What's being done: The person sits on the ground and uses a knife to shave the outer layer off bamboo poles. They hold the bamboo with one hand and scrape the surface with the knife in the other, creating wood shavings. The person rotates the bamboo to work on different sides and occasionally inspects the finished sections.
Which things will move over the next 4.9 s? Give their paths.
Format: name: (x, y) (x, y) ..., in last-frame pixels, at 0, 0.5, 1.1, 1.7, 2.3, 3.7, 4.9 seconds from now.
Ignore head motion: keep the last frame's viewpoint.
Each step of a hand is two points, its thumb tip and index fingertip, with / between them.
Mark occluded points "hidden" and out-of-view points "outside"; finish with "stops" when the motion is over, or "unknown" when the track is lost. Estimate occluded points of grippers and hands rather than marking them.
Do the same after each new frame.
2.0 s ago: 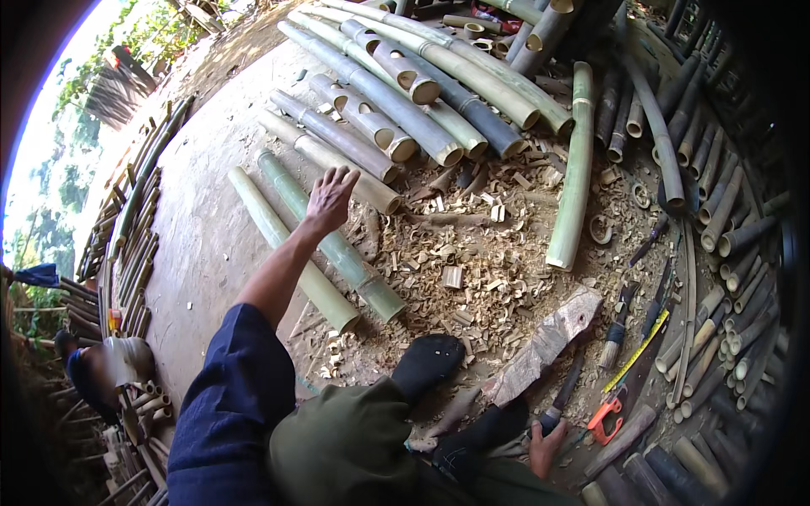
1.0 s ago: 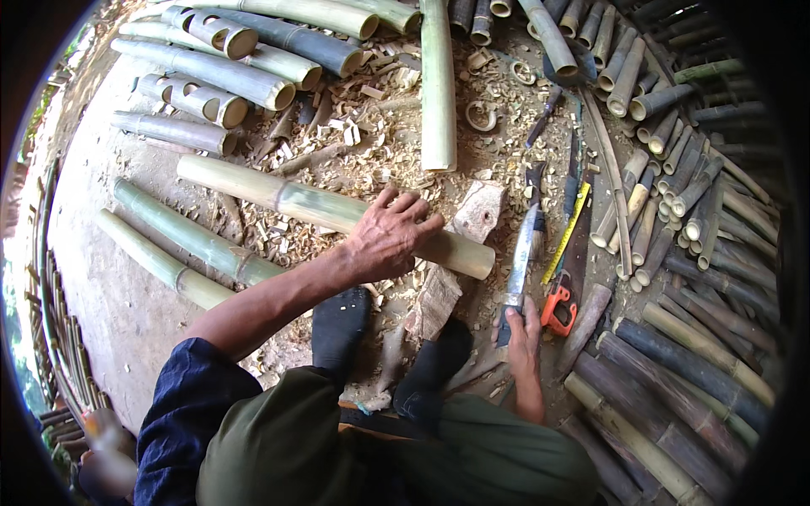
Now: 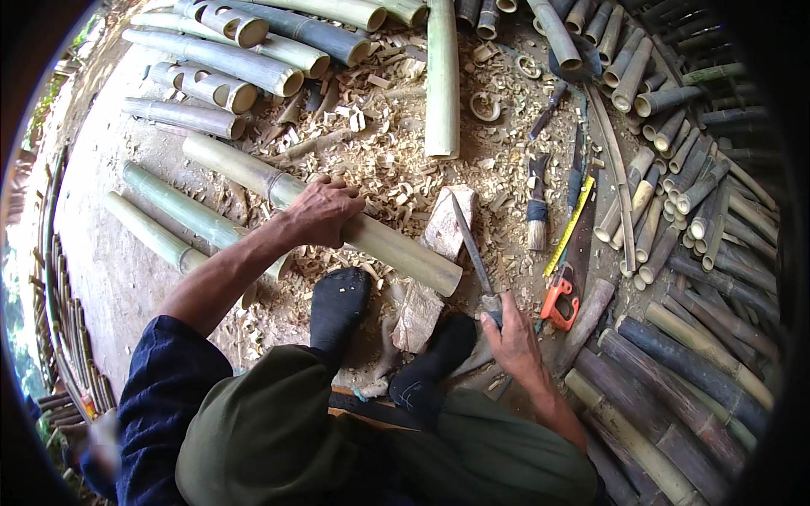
long knife with dark wrapped handle: (478, 266) (464, 264) (482, 284) (456, 262) (479, 251) (463, 258) (463, 254)
left hand: (342, 232)/(352, 212) (341, 234)/(343, 217) (343, 227)/(342, 212) (354, 224)/(351, 211) (348, 221)/(347, 207) (351, 225)/(350, 212) (356, 217)/(357, 207)
right hand: (485, 315)/(497, 297) (475, 308)/(489, 304) (462, 310)/(481, 303) (472, 312)/(488, 307) (483, 312)/(497, 299) (488, 311)/(498, 303) (487, 303)/(500, 298)

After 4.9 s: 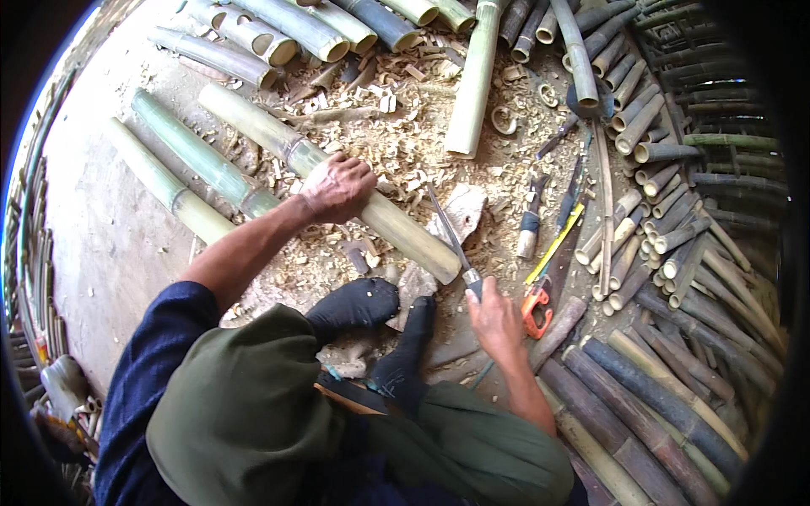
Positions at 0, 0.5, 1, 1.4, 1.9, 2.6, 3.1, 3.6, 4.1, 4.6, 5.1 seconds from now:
pale green-tan bamboo tube: (330, 177) (322, 182) (316, 182) (313, 187) (315, 187) (322, 184) (312, 187) (313, 189) (318, 186) (327, 180) (332, 181)
long knife with dark wrapped handle: (456, 245) (448, 238) (456, 221) (449, 229) (458, 224) (451, 244) (445, 227) (475, 222) (471, 243) (457, 251) (464, 253)
left hand: (358, 195)/(361, 184) (357, 198)/(358, 183) (350, 197)/(354, 181) (329, 217)/(349, 185) (347, 204)/(346, 194) (358, 201)/(357, 188) (350, 199)/(348, 190) (354, 198)/(353, 185) (325, 214)/(343, 194) (342, 198)/(351, 190) (357, 198)/(362, 187)

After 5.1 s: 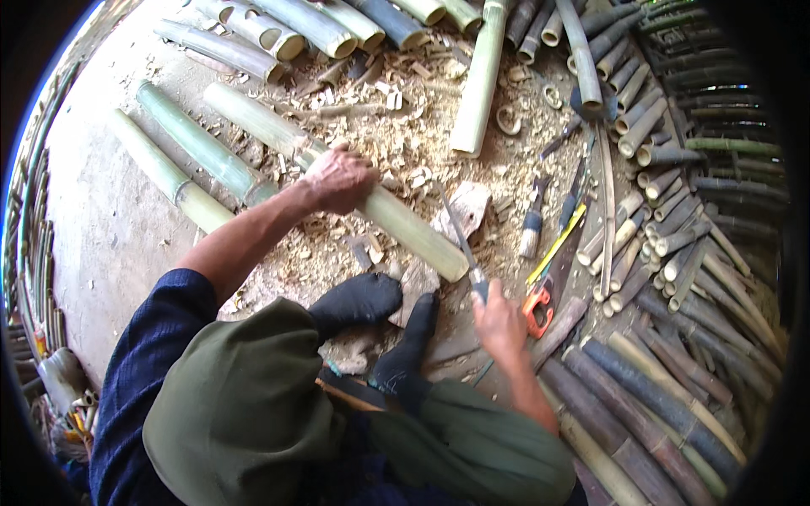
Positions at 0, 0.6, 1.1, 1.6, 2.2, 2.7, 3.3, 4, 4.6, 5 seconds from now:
pale green-tan bamboo tube: (335, 177) (320, 182) stops
long knife with dark wrapped handle: (466, 250) (458, 223) (490, 245) (463, 256) (451, 233) (465, 227) (497, 251) (457, 226) (483, 257) (487, 249)
left hand: (360, 194)/(365, 184) (342, 200)/(346, 185) (349, 192)/(350, 181) (357, 189)/(357, 177) (355, 191)/(357, 178) (329, 210)/(347, 175) (347, 202)/(358, 181) (341, 202)/(352, 180) (342, 202)/(357, 177) (329, 210)/(347, 193)

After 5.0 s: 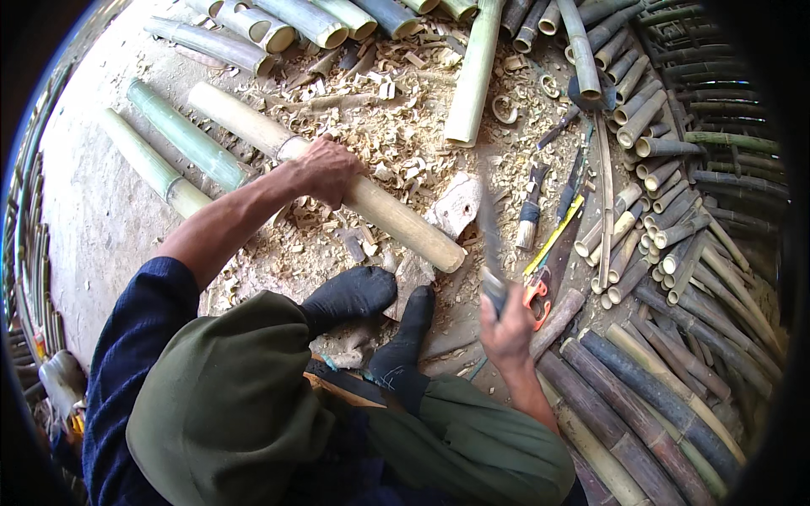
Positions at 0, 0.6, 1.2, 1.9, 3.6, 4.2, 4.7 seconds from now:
long knife with dark wrapped handle: (490, 243) (465, 242) (479, 215) (451, 236) (464, 243) (465, 217) (505, 238)
left hand: (330, 200)/(348, 183) (348, 187)/(363, 168) (339, 194)/(347, 176) (346, 197)/(351, 182) (338, 199)/(352, 169) (337, 195)/(352, 176) (348, 189)/(352, 174)

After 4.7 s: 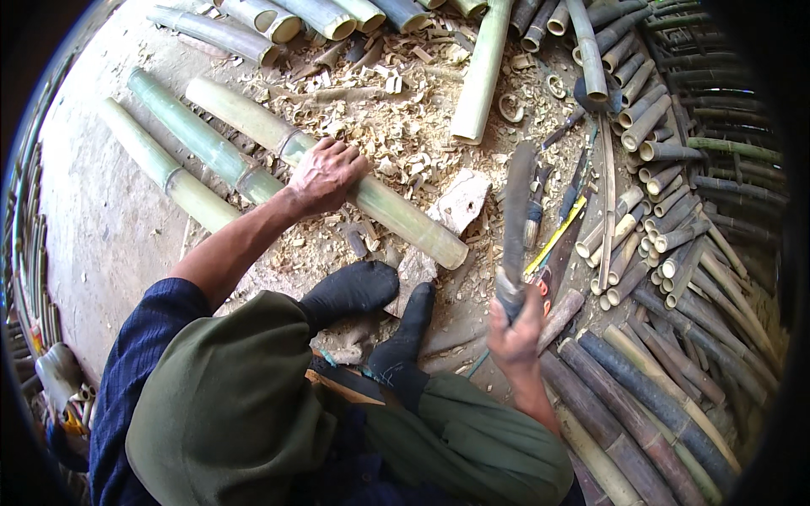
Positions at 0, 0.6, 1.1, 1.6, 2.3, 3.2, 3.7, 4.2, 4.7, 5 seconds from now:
pale green-tan bamboo tube: (327, 168) (331, 171) (328, 166) (324, 167) (332, 163) (325, 171) (333, 170) (327, 169) (323, 169) (300, 60)
long knife with dark wrapped handle: (514, 240) (470, 251) (464, 231) (472, 220) (470, 241) (466, 247) (500, 239) (573, 263) stops
left hand: (355, 183)/(360, 167) (354, 176)/(361, 158) (340, 192)/(358, 165) (342, 187)/(353, 176) (357, 184)/(365, 173) (350, 175)/(354, 162) (344, 204)/(374, 150) (306, 147)/(298, 157) (309, 132)/(300, 137) (307, 33)/(295, 20)
right hand: (486, 291)/(503, 289) (484, 292)/(498, 291) (479, 282)/(497, 280) (478, 285)/(498, 282) (480, 288)/(497, 287) (477, 287)/(492, 287) (486, 284)/(506, 276) (570, 467)/(594, 493) (576, 492)/(602, 505) (618, 300)/(637, 285)

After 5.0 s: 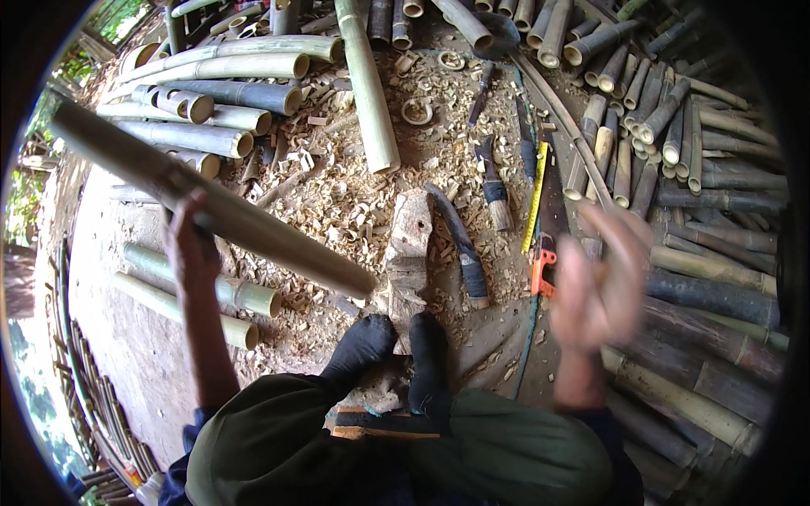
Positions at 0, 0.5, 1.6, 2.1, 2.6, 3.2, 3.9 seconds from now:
pale green-tan bamboo tube: (209, 206) (309, 218) (301, 250) (301, 252) (298, 256) stops
long knife with dark wrapped handle: (462, 240) (472, 251) (453, 261) (429, 262) (422, 251) (462, 278) (404, 236)
left hand: (194, 191)/(191, 179) (279, 234)/(290, 196) (312, 268)/(319, 250) (313, 266)/(320, 249) (321, 262)/(315, 247) (315, 251)/(310, 245) (317, 257)/(312, 244)
right hand: (562, 246)/(571, 215) (474, 271)/(489, 254) (458, 309)/(471, 300) (449, 305)/(459, 285) (444, 303)/(465, 292) (435, 302)/(449, 279) (429, 294)/(448, 273)

